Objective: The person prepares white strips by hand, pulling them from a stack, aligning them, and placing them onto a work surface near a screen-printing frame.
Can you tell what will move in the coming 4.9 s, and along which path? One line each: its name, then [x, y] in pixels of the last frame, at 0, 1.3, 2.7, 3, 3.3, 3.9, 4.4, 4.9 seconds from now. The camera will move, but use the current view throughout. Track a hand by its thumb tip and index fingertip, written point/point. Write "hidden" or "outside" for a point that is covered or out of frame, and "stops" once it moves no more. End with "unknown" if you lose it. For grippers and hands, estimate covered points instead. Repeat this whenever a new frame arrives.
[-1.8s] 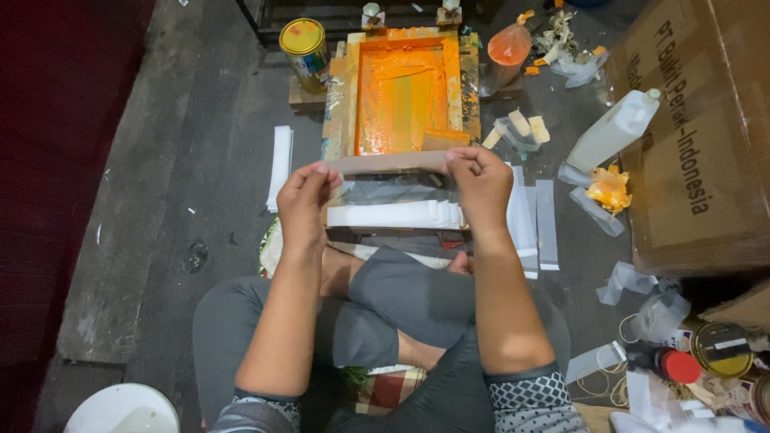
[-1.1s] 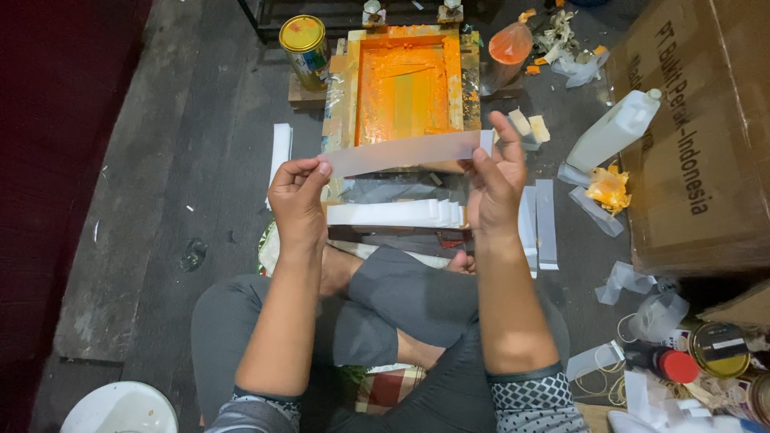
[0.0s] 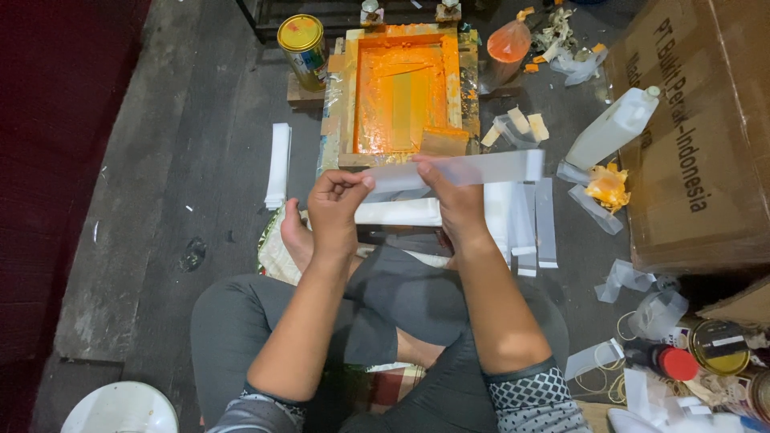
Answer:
translucent white plastic strip: [451, 171] [381, 167] [377, 170] [361, 184] [354, 210] [349, 219] [338, 194] [346, 201]
left hand: [376, 179]/[359, 177] [352, 178]/[357, 145] [301, 169]/[314, 144] [271, 181]/[295, 154] [269, 195]/[296, 170] [279, 203]/[297, 180] [371, 220]/[373, 214] [359, 226]/[360, 221]
right hand: [419, 162]/[418, 155] [429, 156]/[430, 157] [432, 158]/[434, 152] [418, 180]/[417, 167] [407, 214]/[407, 200] [401, 230]/[402, 216] [389, 222]/[395, 212] [380, 221]/[385, 215]

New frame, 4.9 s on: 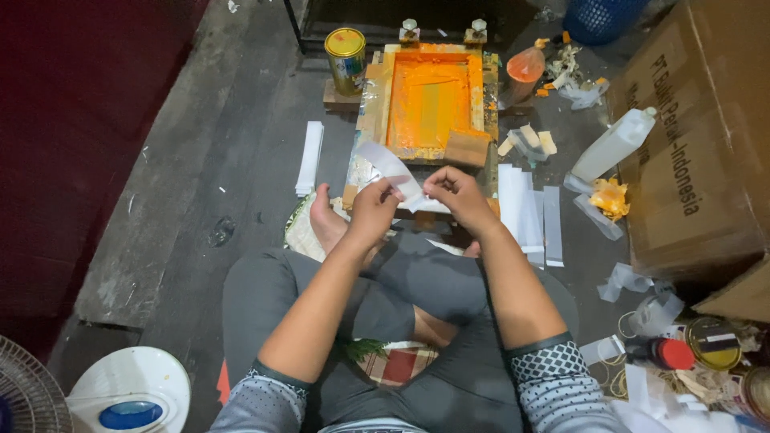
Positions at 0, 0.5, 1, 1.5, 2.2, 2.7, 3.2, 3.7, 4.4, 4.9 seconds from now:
translucent white plastic strip: [392, 170] [392, 140] [380, 139] [356, 142] [414, 128] [427, 125] [426, 126] [426, 124] hidden hidden
wooden screen-printing frame with orange ink: [430, 103] [431, 99] [433, 101] [435, 84] [438, 58] [437, 58] [437, 57] [437, 59] [431, 97] [430, 94]
small wooden squeegee: [467, 147] [466, 144] [471, 148] [485, 119] [494, 75] [494, 79] [493, 81] [490, 93] [467, 156] [457, 106]
left hand: [401, 193]/[401, 189] [379, 169]/[387, 150] [367, 167]/[369, 151] [351, 165]/[349, 149] [400, 148]/[398, 134] [426, 177]/[426, 158] [428, 178]/[426, 155] [425, 172]/[427, 148] [372, 155]/[374, 139] [363, 143]/[363, 131]
right hand: [422, 187]/[425, 184] [446, 170]/[459, 133] [448, 161]/[452, 118] [458, 128]/[465, 101] [462, 80]/[486, 41] [463, 78]/[487, 44] [461, 80]/[484, 46] [457, 94]/[476, 62] [447, 164]/[447, 123] [452, 95]/[444, 89]

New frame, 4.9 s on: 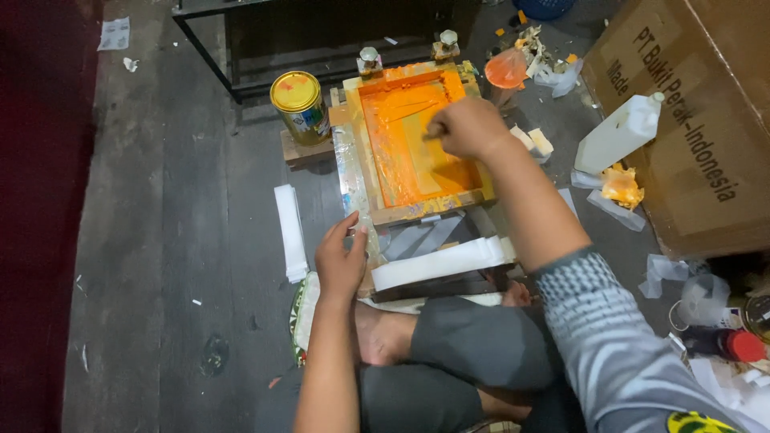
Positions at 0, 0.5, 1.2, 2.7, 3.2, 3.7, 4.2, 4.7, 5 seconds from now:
small wooden squeegee: [438, 133] [415, 141] [413, 157] [411, 143] [411, 147] [421, 176] [406, 138] [420, 184] [414, 161]
right hand: [448, 142]/[435, 135] [408, 142]/[393, 125] [408, 166]/[415, 161] [417, 149]/[421, 146] [416, 172]/[398, 131] [422, 183]/[426, 181] [409, 160]/[394, 123] [426, 189]/[424, 186] [416, 163]/[418, 168]

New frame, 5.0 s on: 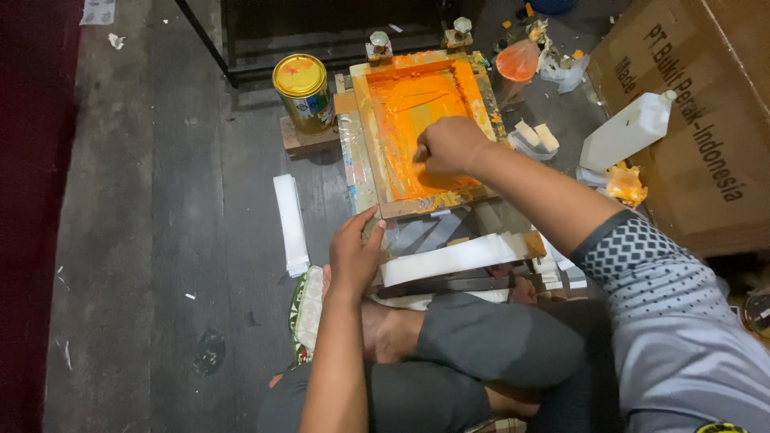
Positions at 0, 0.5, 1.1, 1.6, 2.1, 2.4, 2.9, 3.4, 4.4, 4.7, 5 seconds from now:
wooden screen-printing frame with orange ink: [427, 132] [427, 132] [427, 132] [427, 132] [427, 132] [427, 132] [427, 132] [427, 132] [433, 134] [442, 124] [448, 105]
small wooden squeegee: [426, 154] [421, 133] [429, 170] [414, 133] [433, 184] [413, 121] [429, 183] [501, 173] [488, 176] [500, 158] [514, 119]
left hand: [381, 222]/[377, 207] [382, 223]/[377, 208] [381, 223]/[377, 208] [382, 223]/[378, 207] [382, 224]/[378, 208] [382, 223]/[378, 208] [383, 223]/[378, 207] [385, 227]/[381, 213] [395, 237]/[383, 219] [394, 240]/[383, 220] [417, 243]/[404, 219]
right hand: [429, 156]/[430, 161] [425, 153]/[410, 121] [431, 168]/[438, 169] [418, 152]/[399, 108] [448, 190]/[427, 189] [429, 125]/[411, 116] [437, 192]/[436, 185] [521, 193]/[496, 158] [487, 206]/[483, 166] [501, 190]/[503, 151] [507, 161]/[537, 115]

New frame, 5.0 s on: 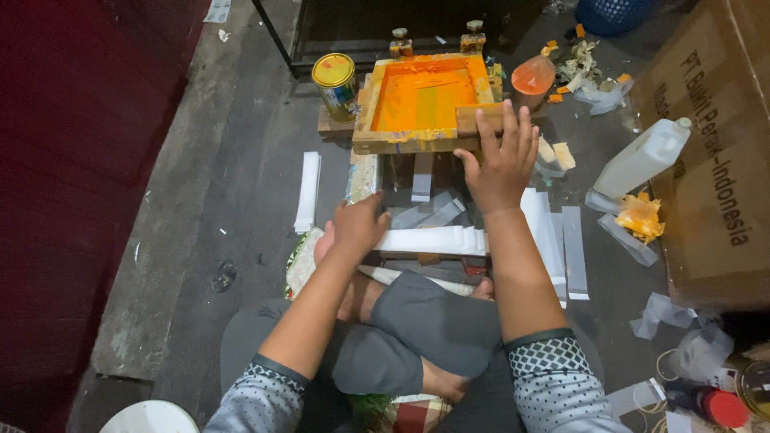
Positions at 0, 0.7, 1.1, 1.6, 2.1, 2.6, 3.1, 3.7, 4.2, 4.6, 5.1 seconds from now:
translucent white plastic strip: [422, 176] [434, 180] [414, 213] [382, 238] [390, 243] [401, 251] [434, 226] [490, 200] [475, 205] [461, 206] [458, 210]
wooden screen-printing frame with orange ink: [427, 101] [429, 106] [426, 116] [426, 129] stops
small wooden squeegee: [480, 119] [482, 129] [475, 154] [467, 175] [477, 168] stops
left hand: [384, 216]/[380, 194] [417, 210]/[422, 203] [374, 233]/[385, 221] [336, 243]/[333, 227] [356, 240]/[352, 226] [393, 261]/[383, 249] [408, 232]/[407, 226] [415, 209]/[408, 208] [427, 209]/[426, 206] [418, 207]/[419, 207] [432, 209]/[428, 201]
right hand: [458, 151]/[478, 111] [460, 160]/[485, 114] [457, 182]/[473, 131] [452, 199]/[460, 156] [392, 239]/[396, 221] [402, 239]/[401, 232] [410, 223]/[415, 223] [438, 207]/[443, 206] [434, 207]/[440, 205] [444, 203]/[448, 202] [450, 200]/[454, 202]

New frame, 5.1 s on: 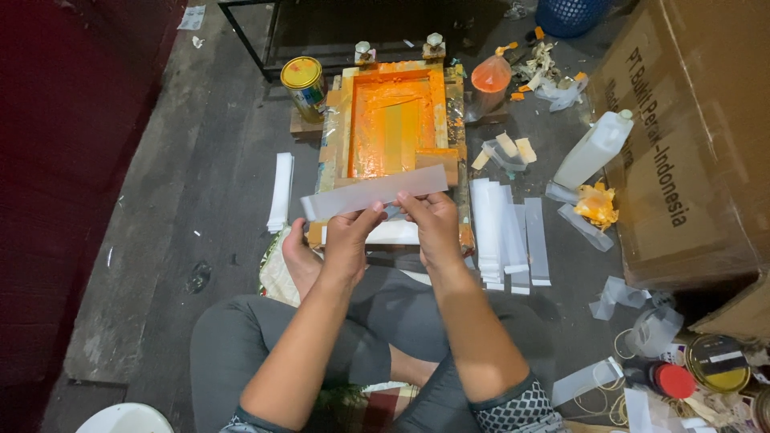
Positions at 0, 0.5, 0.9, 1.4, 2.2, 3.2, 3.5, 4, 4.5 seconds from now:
translucent white plastic strip: [374, 192] [351, 201] [344, 200] [362, 186] [402, 189] [397, 186] [381, 193] [370, 200] [361, 202]
left hand: [384, 202]/[382, 195] [383, 204]/[377, 196] [381, 209]/[381, 209] [374, 207]/[373, 205] [382, 224]/[382, 226] [369, 210]/[368, 207] [369, 210]/[372, 209] stops
right hand: [399, 193]/[405, 195] [393, 197]/[400, 196] [391, 199]/[396, 192] [370, 228]/[376, 223] [387, 204]/[395, 200] [409, 192]/[416, 192] [401, 194]/[411, 192] [403, 196]/[412, 194] [399, 191]/[408, 189]

